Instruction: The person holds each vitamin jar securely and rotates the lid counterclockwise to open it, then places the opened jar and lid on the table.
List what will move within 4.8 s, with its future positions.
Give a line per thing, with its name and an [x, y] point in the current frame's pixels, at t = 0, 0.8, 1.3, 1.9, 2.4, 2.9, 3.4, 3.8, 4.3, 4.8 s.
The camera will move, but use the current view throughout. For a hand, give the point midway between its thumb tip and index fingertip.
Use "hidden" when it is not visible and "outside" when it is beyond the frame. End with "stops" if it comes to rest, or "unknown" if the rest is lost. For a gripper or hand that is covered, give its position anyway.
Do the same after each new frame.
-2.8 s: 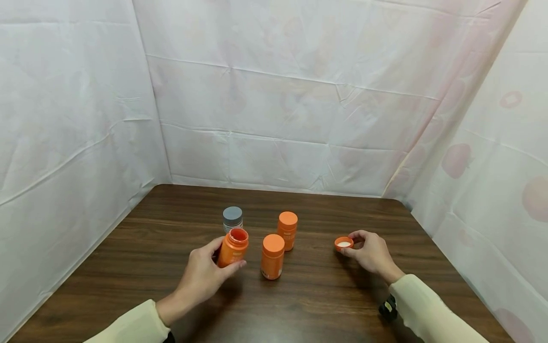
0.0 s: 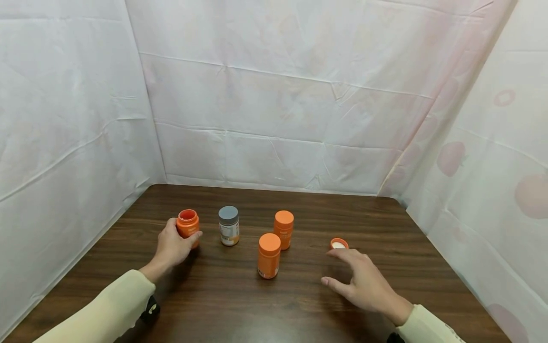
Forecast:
left hand: [187, 229] [184, 231] [182, 215] [195, 207] [213, 210] [223, 214] [226, 216] [226, 217] [227, 220] [229, 224]
right hand: [324, 269] [321, 273] [322, 271] [323, 268] [323, 268] [321, 274] [318, 286] [319, 292] [319, 295] [319, 298]

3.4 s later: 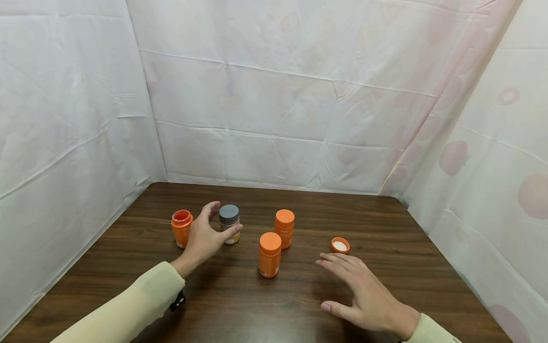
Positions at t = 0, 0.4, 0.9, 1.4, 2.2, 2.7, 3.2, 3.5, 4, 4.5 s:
vitamin jar with gray lid: [230, 224] [230, 224] [229, 224] [229, 224] [228, 228] [228, 234] [231, 242] [231, 248] [234, 254] [239, 261]
left hand: [227, 215] [227, 216] [228, 218] [229, 223] [227, 227] [229, 234] [232, 242] [233, 246] [236, 253] [241, 261]
right hand: [319, 286] [320, 292] [320, 295] [319, 298] [319, 296] [317, 293] [316, 290] stops

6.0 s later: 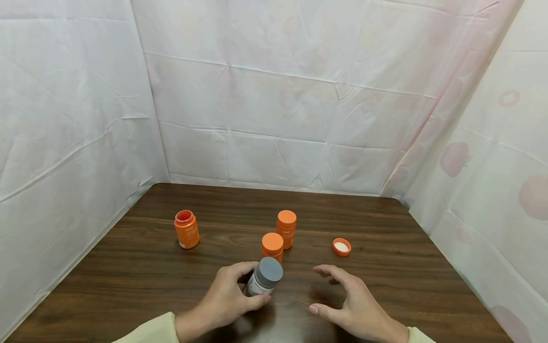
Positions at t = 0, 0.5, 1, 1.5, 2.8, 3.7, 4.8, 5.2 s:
vitamin jar with gray lid: [264, 279] [274, 284] [282, 288] [287, 291] [290, 293] stops
left hand: [269, 286] [279, 293] [286, 298] [291, 302] [293, 309] stops
right hand: [311, 290] [308, 290] [305, 291] [303, 290] [297, 292] stops

